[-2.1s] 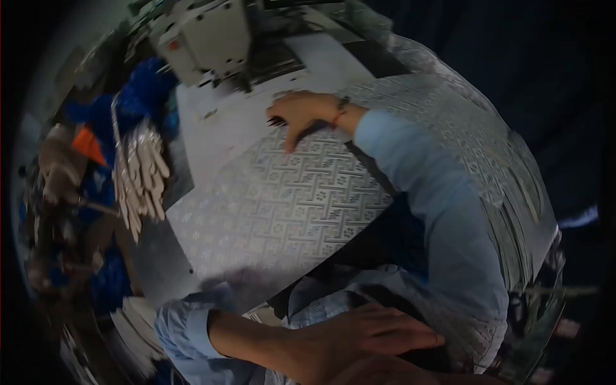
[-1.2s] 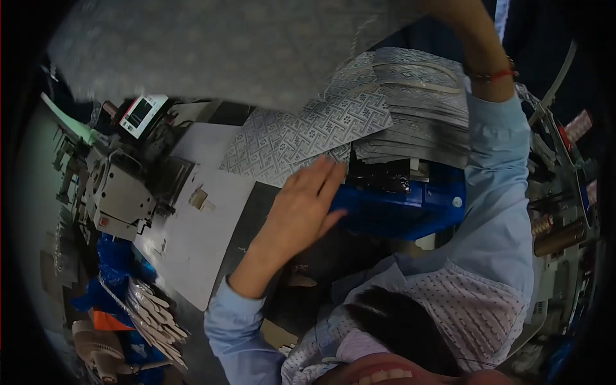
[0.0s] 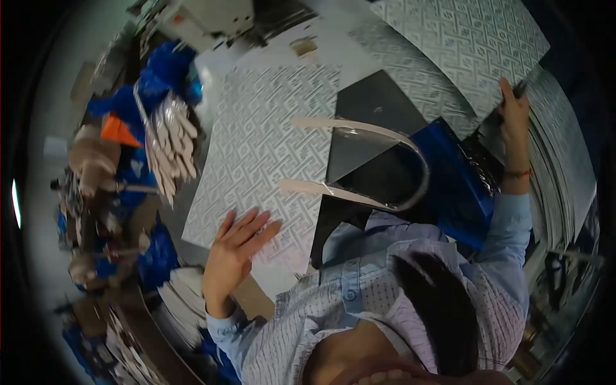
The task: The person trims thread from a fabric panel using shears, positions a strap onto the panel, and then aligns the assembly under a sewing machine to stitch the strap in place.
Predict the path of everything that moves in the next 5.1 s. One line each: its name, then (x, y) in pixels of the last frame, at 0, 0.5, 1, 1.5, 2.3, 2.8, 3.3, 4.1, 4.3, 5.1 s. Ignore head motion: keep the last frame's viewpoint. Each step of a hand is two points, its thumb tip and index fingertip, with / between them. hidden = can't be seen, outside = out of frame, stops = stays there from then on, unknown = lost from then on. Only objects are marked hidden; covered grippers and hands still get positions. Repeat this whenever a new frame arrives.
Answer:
silver patterned fabric panel: (467, 48) (434, 60) stops
silver patterned fabric panel with cream backing strip: (265, 162) (282, 162) (282, 165) (275, 151) (315, 126) (317, 144) (332, 157) (332, 154) (335, 156) (332, 163)
beige plastic-wrapped strap: (424, 178) (443, 177) (444, 189) (427, 178) (244, 283) (274, 339) (286, 342) stops
small black thread snips: (520, 90) (490, 93) (447, 101) (388, 115) (262, 106) (284, 188) (299, 201) (287, 201) (292, 207) (300, 197)
left hand: (247, 250)/(274, 224) (290, 245)/(276, 200) (294, 224)/(297, 189) (295, 215)/(295, 186) (279, 217)/(298, 202) (287, 210)/(319, 215) (311, 211)/(333, 210) (324, 217)/(339, 223) (323, 218)/(339, 226) (327, 214)/(345, 226)
right hand: (497, 79)/(498, 80) (497, 81)/(506, 65) (380, 104)/(369, 92) (388, 123)/(376, 109) (269, 119)/(250, 102) (294, 194)/(274, 184) (315, 199)/(291, 197) (300, 200)/(281, 195) (307, 207)/(288, 202) (312, 199)/(298, 193)

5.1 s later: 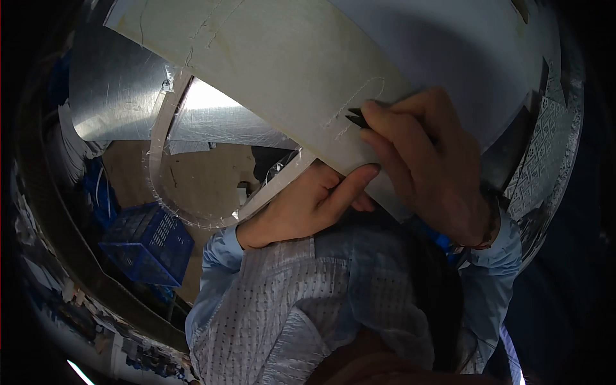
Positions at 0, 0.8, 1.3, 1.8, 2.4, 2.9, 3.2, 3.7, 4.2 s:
silver patterned fabric panel with cream backing strip: (351, 53) (364, 46) (359, 44) (364, 50) (361, 67) (362, 75) (358, 71) (364, 81) (368, 83)
beige plastic-wrapped strap: (166, 207) (160, 207) (160, 208) (164, 211) (184, 200) (201, 198) (196, 204) (204, 205) (213, 198)
small black thread snips: (362, 118) (380, 107) (370, 89) (360, 115) (390, 131) (382, 140) (380, 131) (373, 136) (389, 133)
left hand: (371, 173)/(368, 194) (379, 178)/(371, 198) (372, 174)/(374, 190) (368, 184)/(370, 195) (376, 177)/(386, 164) (376, 182)/(382, 167) (376, 183)/(383, 168) (377, 190)/(383, 175) (380, 187)/(385, 176)
right hand: (375, 139)/(369, 114) (396, 128)/(396, 105) (382, 110)/(385, 86) (382, 135)/(378, 114) (399, 147)/(401, 125) (396, 156)/(397, 138) (391, 148)/(393, 127) (387, 157)/(389, 138) (403, 149)/(403, 134)

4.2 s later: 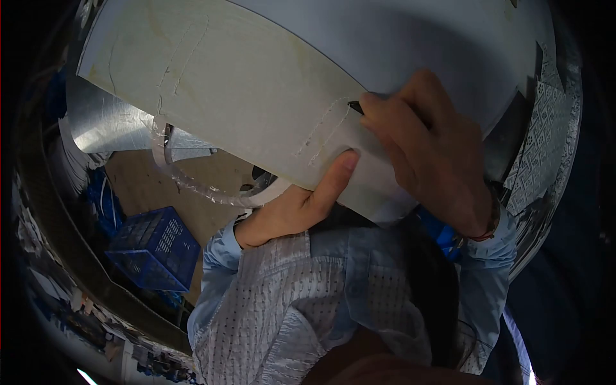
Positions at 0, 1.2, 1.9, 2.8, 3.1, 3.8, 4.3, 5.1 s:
silver patterned fabric panel with cream backing strip: (332, 60) (314, 64) (268, 50) (251, 53) (257, 54) (257, 51) (256, 52) (262, 51)
beige plastic-wrapped strap: (188, 185) (189, 226) (195, 221) (183, 200) (183, 200) (184, 194) (181, 192) (181, 188)
small black thread snips: (358, 107) (340, 104) (199, 123) (191, 114) (195, 113) (220, 103) (216, 108) (232, 86)
left hand: (354, 164)/(363, 155) (344, 163)/(347, 144) (248, 153)/(282, 153) (254, 151)/(279, 170) (257, 151)/(279, 172) (258, 149)/(285, 162) (256, 148)/(283, 154) (257, 145)/(285, 163)
right hand: (376, 123)/(373, 106) (357, 122)/(360, 111) (214, 128)/(203, 117) (204, 121)/(192, 109) (215, 118)/(201, 108) (237, 115)/(223, 97) (235, 116)/(218, 99) (246, 97)/(231, 81)

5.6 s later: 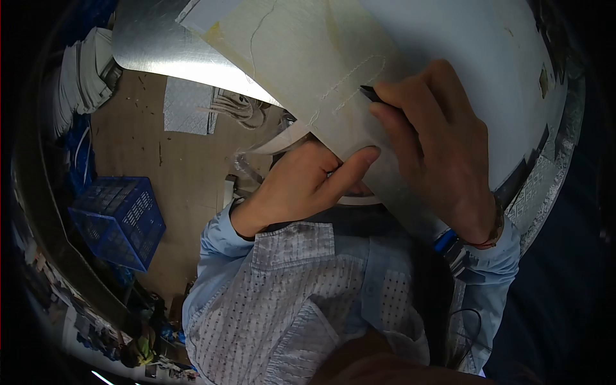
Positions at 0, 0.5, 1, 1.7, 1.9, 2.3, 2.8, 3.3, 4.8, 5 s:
silver patterned fabric panel with cream backing strip: (395, 77) (400, 80) (406, 83) (400, 87) (396, 86) (397, 85) (394, 82) (399, 81) (421, 88) (275, 144)
beige plastic-wrapped strap: (244, 167) (246, 170) (249, 172) (252, 169) (248, 171) (250, 167) (248, 163) (250, 161) (215, 205) (122, 286)
small black thread snips: (373, 94) (369, 81) (363, 77) (378, 78) (378, 70) (370, 68) (367, 65) (399, 72) (444, 98) hidden
left hand: (371, 156)/(367, 173) (370, 155)/(368, 170) (370, 155)/(364, 180) (368, 153)/(365, 171) (367, 153)/(365, 171) (367, 154)/(366, 168) (369, 155)/(368, 169) (367, 154)/(364, 172) (256, 123)/(295, 121) (91, 243)/(77, 177)
right hand: (384, 113)/(386, 95) (371, 96)/(378, 76) (365, 95)/(375, 80) (382, 98)/(392, 82) (375, 89)/(387, 70) (380, 87)/(390, 70) (369, 85)/(379, 70) (400, 91)/(407, 73) (408, 81)/(413, 56) (494, 91)/(474, 71)

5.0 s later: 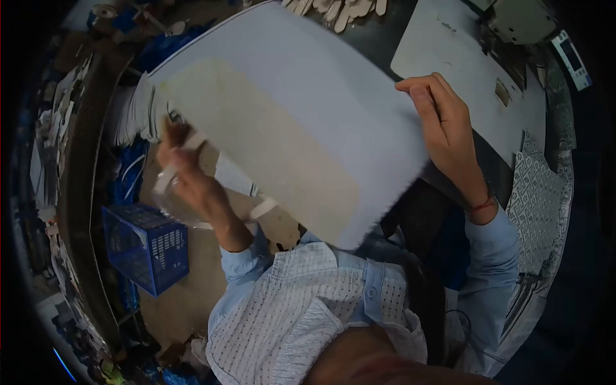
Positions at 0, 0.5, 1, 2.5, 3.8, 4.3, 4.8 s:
silver patterned fabric panel with cream backing strip: (294, 120) outside (412, 51) (389, 91) (388, 95) (395, 104) (393, 99)
beige plastic-wrapped strap: (162, 202) (295, 293) (310, 156) (309, 92) (280, 5) (423, 68) (422, 65)
small black thread snips: hidden hidden hidden (433, 73) (439, 125) (440, 126) (491, 92)
left hand: (169, 154)/(178, 125) (414, 26)/outside (311, 75)/(402, 123) (426, 166)/(428, 146) (251, 32)/(264, 10) (414, 72)/(417, 59) (410, 65)/(414, 54)
right hand: (409, 91)/(403, 90) outside (495, 28)/(500, 32) (441, 73)/(441, 63) (429, 131)/(436, 129) (431, 128)/(435, 119) (480, 97)/(485, 94)

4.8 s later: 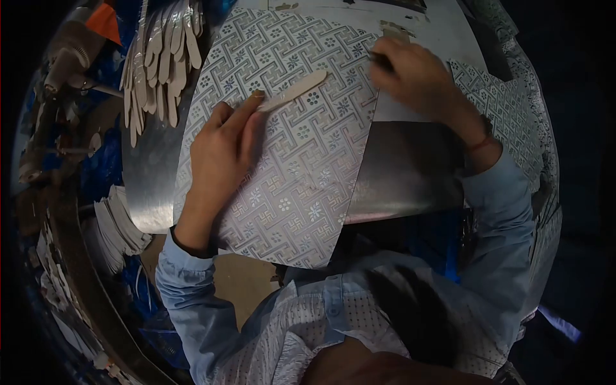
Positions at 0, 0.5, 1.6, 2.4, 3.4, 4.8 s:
silver patterned fabric panel with cream backing strip: (279, 140) (288, 136) (259, 157) stops
beige plastic-wrapped strap: (271, 103) (241, 89) (225, 168) (226, 184) (231, 174) (151, 226)
small black thread snips: (381, 62) (350, 84) (308, 68) (256, 152) (354, 116) (235, 271)
left hand: (256, 118)/(255, 96) (227, 108)/(226, 92) (222, 185)/(243, 151) (233, 184)/(254, 157) (226, 187)/(256, 179) (58, 186)/(104, 108)
right hand: (369, 79)/(374, 70) (342, 95)/(346, 82) (277, 89)/(275, 61) (249, 164)/(226, 143) (305, 129)/(289, 104) (208, 293)/(185, 251)

